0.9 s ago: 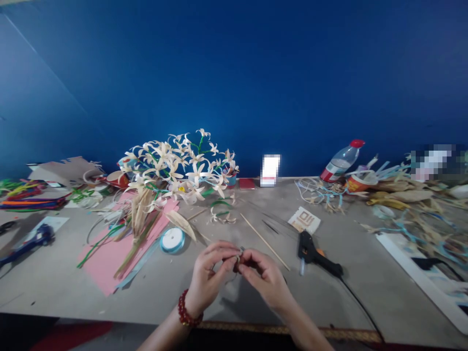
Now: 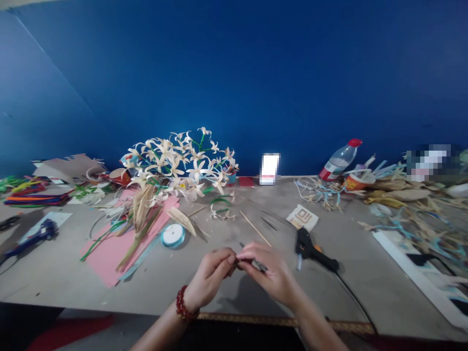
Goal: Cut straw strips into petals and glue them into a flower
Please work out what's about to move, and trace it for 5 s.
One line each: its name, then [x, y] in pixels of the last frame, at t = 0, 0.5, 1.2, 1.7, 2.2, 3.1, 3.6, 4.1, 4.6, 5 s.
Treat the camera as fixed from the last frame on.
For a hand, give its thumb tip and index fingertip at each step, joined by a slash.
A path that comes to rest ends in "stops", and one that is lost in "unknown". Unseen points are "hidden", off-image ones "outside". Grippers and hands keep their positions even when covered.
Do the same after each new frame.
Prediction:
thin pale straw strip: [236, 259] [243, 260] [244, 264] [246, 262] [246, 260] [240, 257] [242, 257] [238, 240] [237, 234] [236, 241]
left hand: [234, 257]/[234, 276] [238, 263]/[244, 266] [240, 263]/[243, 272] [241, 265]/[245, 273] [239, 265]/[244, 266] [239, 255]/[242, 263] [241, 257]/[244, 264] [239, 236]/[241, 239] [236, 234]/[237, 239] [238, 238]/[239, 245]
right hand: [243, 263]/[238, 262] [249, 260]/[247, 264] [247, 259]/[250, 270] [247, 257]/[250, 268] [247, 246]/[258, 272] [243, 249]/[244, 254] [243, 247]/[250, 262] [239, 226]/[245, 238] [241, 227]/[239, 233] [237, 232]/[239, 237]

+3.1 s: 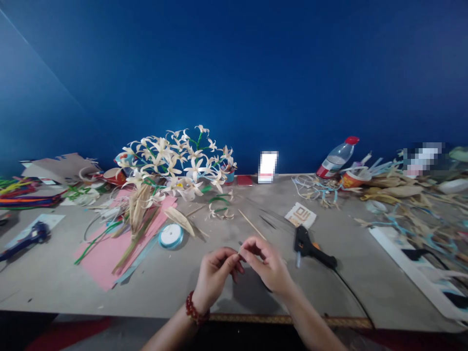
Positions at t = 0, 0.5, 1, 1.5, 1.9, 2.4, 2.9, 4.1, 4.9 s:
thin pale straw strip: [240, 256] [241, 257] [238, 240] [236, 234] [235, 241] [236, 241] [236, 243] [236, 239] [235, 239]
left hand: [238, 255]/[242, 263] [241, 257]/[244, 264] [238, 236]/[241, 238] [235, 233]/[236, 238] [237, 238]/[238, 245] [238, 239]/[237, 244] stops
right hand: [243, 249]/[243, 254] [242, 246]/[250, 261] [238, 226]/[244, 238] [240, 226]/[239, 232] [236, 231]/[238, 236] [236, 233]/[240, 238] [236, 234]/[241, 239] [236, 233]/[238, 239] [236, 231]/[238, 236]

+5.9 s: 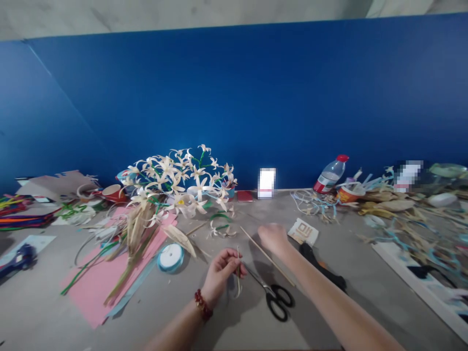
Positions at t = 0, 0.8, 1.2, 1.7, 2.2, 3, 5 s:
thin pale straw strip: [238, 272] [239, 269] [238, 265] [237, 262] [234, 259] [232, 256] [235, 263]
right hand: [257, 234]/[258, 226] [257, 236]/[258, 229] [266, 237]/[266, 237] [267, 238]/[264, 237] [261, 237]/[259, 238] [274, 240]/[272, 241] [244, 232]/[243, 225]

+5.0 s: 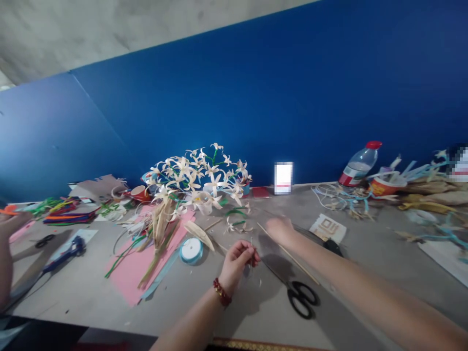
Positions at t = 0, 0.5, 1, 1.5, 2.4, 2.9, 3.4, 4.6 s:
thin floral wire: hidden [258, 242] [256, 253] [255, 256] [256, 254] [256, 255] [257, 256] [260, 258]
left hand: [254, 247]/[252, 250] [248, 244]/[248, 246] [250, 245]/[250, 241] [250, 247]/[249, 241] [252, 248]/[250, 240] [251, 249]/[250, 245] [251, 248]/[252, 248] [253, 252]/[256, 250]
right hand: [261, 228]/[261, 222] [261, 238]/[260, 242] [256, 249]/[258, 253] [255, 249]/[257, 253] [254, 250]/[257, 253] [255, 248]/[257, 253] [255, 248]/[258, 253] [257, 248]/[259, 247]

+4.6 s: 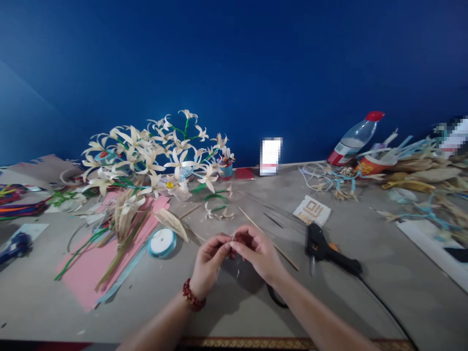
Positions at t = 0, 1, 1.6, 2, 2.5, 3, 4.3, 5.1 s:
black hot glue gun: [323, 249] [323, 249] [323, 249] [323, 249] [323, 249] [324, 249] [359, 239] [332, 242]
left hand: [229, 245]/[232, 242] [234, 245]/[236, 248] [235, 245]/[236, 248] [233, 243]/[234, 250] [232, 242]/[232, 249] [230, 244]/[232, 251] [238, 248]/[238, 255] [238, 249]/[238, 255]
right hand: [233, 243]/[235, 239] [233, 242]/[236, 242] [233, 240]/[236, 243] [232, 238]/[236, 240] [253, 219]/[252, 225] [340, 260]/[337, 242] [360, 238]/[345, 235] [347, 254]/[336, 241]

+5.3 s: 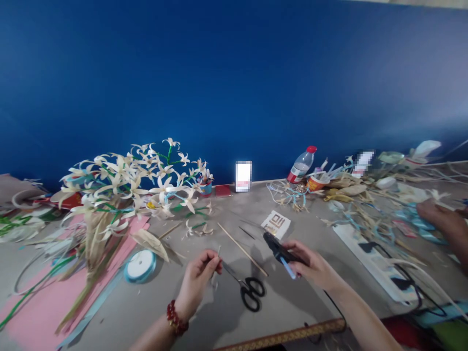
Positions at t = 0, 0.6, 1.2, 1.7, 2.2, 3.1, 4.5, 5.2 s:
thin pale straw strip: [218, 259] [258, 228] [268, 229] [276, 227] [212, 259] [211, 258] [210, 257] [182, 265]
black hot glue gun: [279, 251] [280, 255] [358, 257] [377, 267] [269, 267] [240, 274] [239, 277] [290, 252]
thin floral wire: [217, 268] hidden hidden hidden [213, 269] [210, 268] [210, 267] [181, 278]
left hand: [218, 256]/[219, 263] [258, 229]/[259, 233] [265, 234]/[266, 236] [272, 227]/[273, 233] [212, 255]/[213, 264] [210, 260]/[212, 271] [208, 261]/[211, 272] [180, 263]/[182, 269]
right hand: [288, 261]/[282, 248] [289, 267]/[285, 254] [351, 264]/[339, 259] [360, 273]/[353, 290] [258, 275]/[253, 279] [234, 279]/[235, 282] [235, 283]/[237, 286] [297, 262]/[293, 249]

